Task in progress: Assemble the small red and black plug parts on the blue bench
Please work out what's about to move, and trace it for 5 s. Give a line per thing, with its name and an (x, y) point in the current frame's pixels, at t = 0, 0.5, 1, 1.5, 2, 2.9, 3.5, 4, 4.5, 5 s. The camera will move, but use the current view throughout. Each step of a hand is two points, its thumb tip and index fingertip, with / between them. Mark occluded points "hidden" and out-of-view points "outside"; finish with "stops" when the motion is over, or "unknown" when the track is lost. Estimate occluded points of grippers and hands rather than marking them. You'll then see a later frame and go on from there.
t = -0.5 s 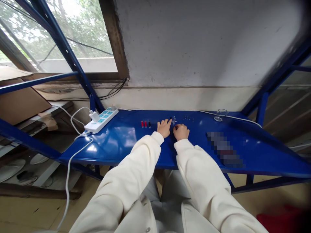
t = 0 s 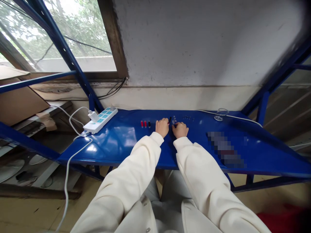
red plug sleeve: (169, 123) (165, 127) (163, 126) (162, 125) (165, 127) (159, 120) (154, 123) stops
clear plug insert: (173, 122) (173, 122) (173, 122) (167, 128) hidden hidden hidden hidden hidden hidden
left hand: (168, 124)/(169, 123) (163, 128)/(162, 127) (161, 127)/(160, 127) (160, 126)/(159, 126) (163, 128)/(164, 125) (159, 117)/(159, 118) (154, 120)/(154, 121) (155, 121)/(154, 122) (156, 120)/(154, 120) (170, 125)/(171, 116)
right hand: (173, 126)/(175, 125) (174, 124)/(175, 124) (173, 125)/(173, 126) (168, 130)/(169, 131) (168, 130)/(169, 131) (165, 129)/(166, 129) (165, 129)/(166, 130) (165, 129)/(166, 130) (167, 128)/(167, 129) (176, 127)/(175, 127)

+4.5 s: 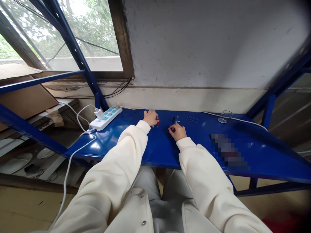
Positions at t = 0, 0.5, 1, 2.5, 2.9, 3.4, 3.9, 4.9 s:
black plug sleeve: (174, 119) hidden hidden (167, 126) stops
clear plug insert: hidden hidden hidden (178, 117) (175, 121) (173, 124) stops
left hand: (159, 120)/(158, 120) (173, 125)/(175, 116) (174, 122)/(175, 119) (167, 128)/(166, 127) (166, 126)/(165, 126) (165, 125)/(164, 126) (164, 124)/(163, 127) (168, 126)/(165, 128)
right hand: (170, 128)/(170, 129) (179, 127)/(178, 128) (179, 127)/(178, 127) (175, 124)/(174, 121) (181, 119)/(181, 121) (177, 120)/(178, 123) (178, 120)/(178, 122) (173, 123)/(173, 125)

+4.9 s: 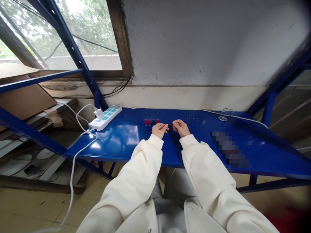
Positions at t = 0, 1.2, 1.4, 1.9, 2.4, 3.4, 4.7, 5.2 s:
black plug sleeve: (170, 125) (167, 123) (164, 123) (163, 123) (163, 123) (163, 123) (165, 124) (167, 125)
left hand: (169, 125)/(166, 126) (155, 120)/(156, 121) (155, 121)/(157, 122) (158, 122)/(159, 125) (164, 129)/(163, 134) (162, 126)/(161, 131) (163, 125)/(163, 123) (166, 126)/(163, 125)
right hand: (174, 122)/(174, 124) (165, 126)/(166, 125) (163, 126)/(164, 126) (163, 128)/(165, 126) (170, 128)/(169, 128) (168, 129)/(167, 129) (169, 125)/(168, 122) (173, 122)/(171, 129)

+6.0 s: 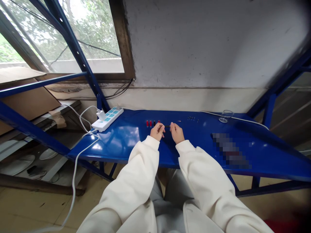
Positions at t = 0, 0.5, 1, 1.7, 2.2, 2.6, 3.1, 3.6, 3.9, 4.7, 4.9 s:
clear plug insert: (169, 126) (168, 126) (167, 125) (166, 125) (168, 125) (168, 125) (166, 125) (165, 125) (166, 125) (165, 127) (163, 128)
left hand: (165, 126)/(164, 128) (163, 124)/(162, 132) (162, 125)/(162, 126) (162, 122)/(160, 130) (164, 125)/(163, 126) (162, 124)/(162, 129) (160, 123)/(159, 129) (159, 122)/(159, 129) (160, 122)/(159, 129) (158, 122)/(159, 125) (157, 122)/(158, 124)
right hand: (172, 123)/(172, 131) (171, 124)/(171, 131) (169, 126)/(168, 128) (169, 126)/(168, 129) (172, 124)/(170, 127) (171, 124)/(170, 130) (169, 126)/(168, 128) (169, 126)/(167, 127) (169, 126)/(168, 126) (166, 129)/(167, 129) (165, 131)/(166, 131)

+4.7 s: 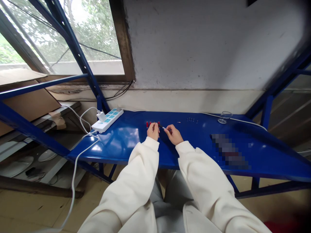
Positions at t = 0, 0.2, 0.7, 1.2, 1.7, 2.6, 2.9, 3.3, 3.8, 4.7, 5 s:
black plug sleeve: (160, 126) (160, 127) (163, 127) (165, 128) (165, 128) (174, 121) stops
left hand: (157, 123)/(159, 126) (157, 123)/(158, 125) (163, 126)/(163, 126) (164, 128)/(165, 126) (164, 128)/(166, 125) (165, 130)/(167, 133) (165, 130)/(168, 133) (165, 130)/(168, 133) (165, 130)/(167, 133) (164, 129)/(167, 133) (159, 128)/(162, 131)
right hand: (166, 130)/(166, 130) (164, 132)/(166, 132) (166, 130)/(166, 130) (165, 131)/(165, 131) (165, 130)/(166, 132) (174, 121)/(175, 122) (173, 121)/(174, 121) (173, 122)/(174, 121) (175, 122)/(174, 121) (175, 123)/(175, 122) (177, 124)/(178, 122)

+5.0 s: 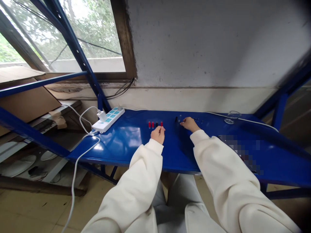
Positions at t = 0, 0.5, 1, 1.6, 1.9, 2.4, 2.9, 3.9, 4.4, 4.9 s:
red plug sleeve: (162, 124) (162, 124) (163, 124) (169, 123) (170, 126) stops
left hand: (162, 128)/(165, 131) (157, 125)/(161, 130) (158, 125)/(161, 130) (171, 126)/(167, 119) (168, 126)/(168, 124) (169, 127)/(168, 126) (169, 126)/(168, 126) (170, 127)/(167, 128) (168, 127)/(168, 126) (168, 128)/(169, 124)
right hand: (180, 124)/(182, 122) (163, 129)/(164, 127) (160, 128)/(163, 128) (171, 126)/(170, 125) (172, 128)/(170, 126) (176, 125)/(175, 132) (175, 125)/(174, 128) (174, 125)/(172, 127) (169, 130)/(167, 130) (169, 130)/(168, 131)

